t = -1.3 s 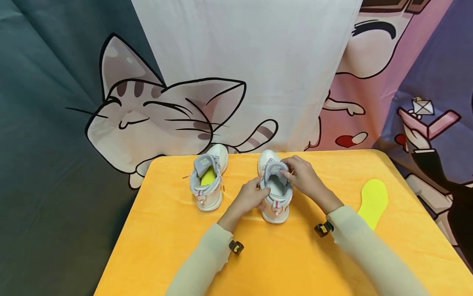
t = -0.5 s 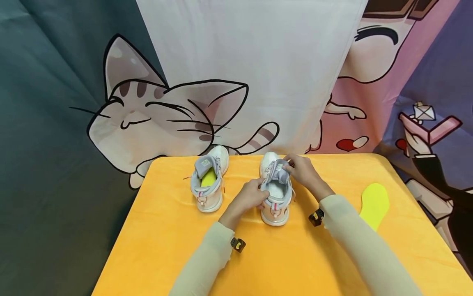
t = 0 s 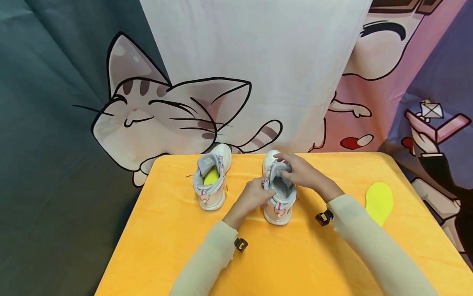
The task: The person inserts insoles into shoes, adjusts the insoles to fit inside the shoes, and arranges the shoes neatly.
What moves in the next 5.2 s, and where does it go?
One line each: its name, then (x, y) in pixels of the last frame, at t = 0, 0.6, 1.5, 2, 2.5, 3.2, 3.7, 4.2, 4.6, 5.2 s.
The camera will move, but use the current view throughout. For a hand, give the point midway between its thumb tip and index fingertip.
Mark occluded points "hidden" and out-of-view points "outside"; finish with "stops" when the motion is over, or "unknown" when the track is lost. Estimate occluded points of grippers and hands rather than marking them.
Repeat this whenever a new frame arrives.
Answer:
left hand: (272, 189) (272, 187) (271, 179) (271, 181) (270, 178) (268, 175) (269, 178) stops
right hand: (276, 164) (274, 166) (277, 166) (287, 187) (288, 183) (291, 187) (291, 186) (290, 182) stops

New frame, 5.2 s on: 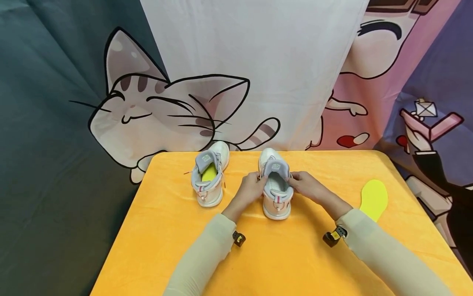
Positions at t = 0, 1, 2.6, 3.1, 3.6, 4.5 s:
yellow insole: (373, 201) (373, 201) (373, 201) (366, 208) (366, 206) (347, 182)
left hand: (267, 178) (261, 179) (246, 206) (245, 208) (247, 207) (253, 194)
right hand: (284, 180) (302, 179) (388, 199) (385, 210) (385, 209) (362, 176)

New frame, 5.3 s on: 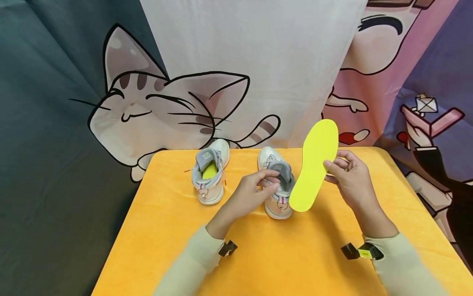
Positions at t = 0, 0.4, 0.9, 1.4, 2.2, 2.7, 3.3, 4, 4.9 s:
yellow insole: (314, 165) (297, 167) (290, 170) (287, 171) (280, 167) (278, 172) (277, 182) (285, 172) (290, 163)
left hand: (280, 182) (284, 183) (279, 187) (278, 190) (275, 187) (261, 162) (254, 154) (253, 165) (256, 160)
right hand: (328, 158) (310, 160) (302, 162) (298, 164) (290, 173) (289, 177) (288, 184) (287, 173) (292, 166)

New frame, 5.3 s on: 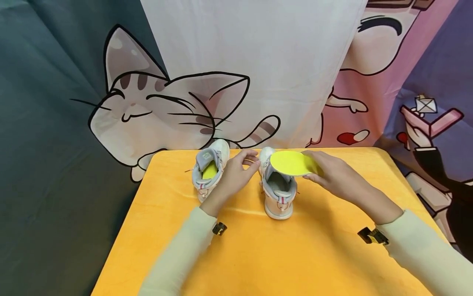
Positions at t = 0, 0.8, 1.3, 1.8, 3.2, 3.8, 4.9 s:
yellow insole: (297, 164) (309, 182) (312, 184) (323, 178) (306, 174) (290, 178) (286, 179)
left hand: (259, 158) (279, 166) (278, 167) (276, 167) (278, 168) (256, 171) (246, 180)
right hand: (305, 166) (317, 183) (322, 187) (329, 181) (315, 174) (302, 177) (287, 183)

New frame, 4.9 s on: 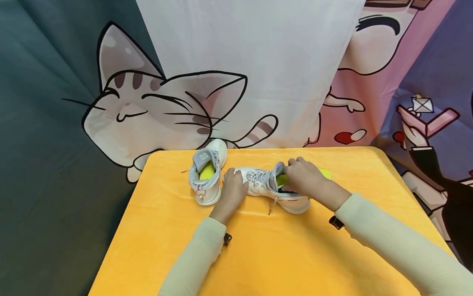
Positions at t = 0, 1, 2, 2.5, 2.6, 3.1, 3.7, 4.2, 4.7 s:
right hand: (285, 183) (308, 187) (291, 184) (283, 191) (284, 190) (291, 187) (284, 187) (286, 187) (290, 184)

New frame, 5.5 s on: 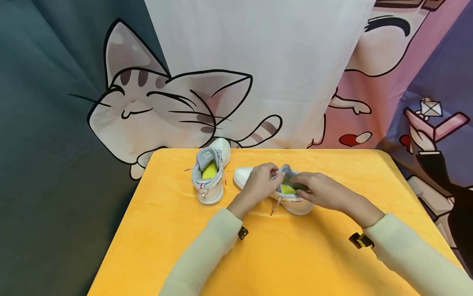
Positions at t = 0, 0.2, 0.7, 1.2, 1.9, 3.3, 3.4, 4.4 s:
left hand: (282, 173) (278, 173) (266, 171) stops
right hand: (293, 189) (293, 190) (296, 192) (283, 180) (272, 178) (273, 184) (276, 183) (279, 185)

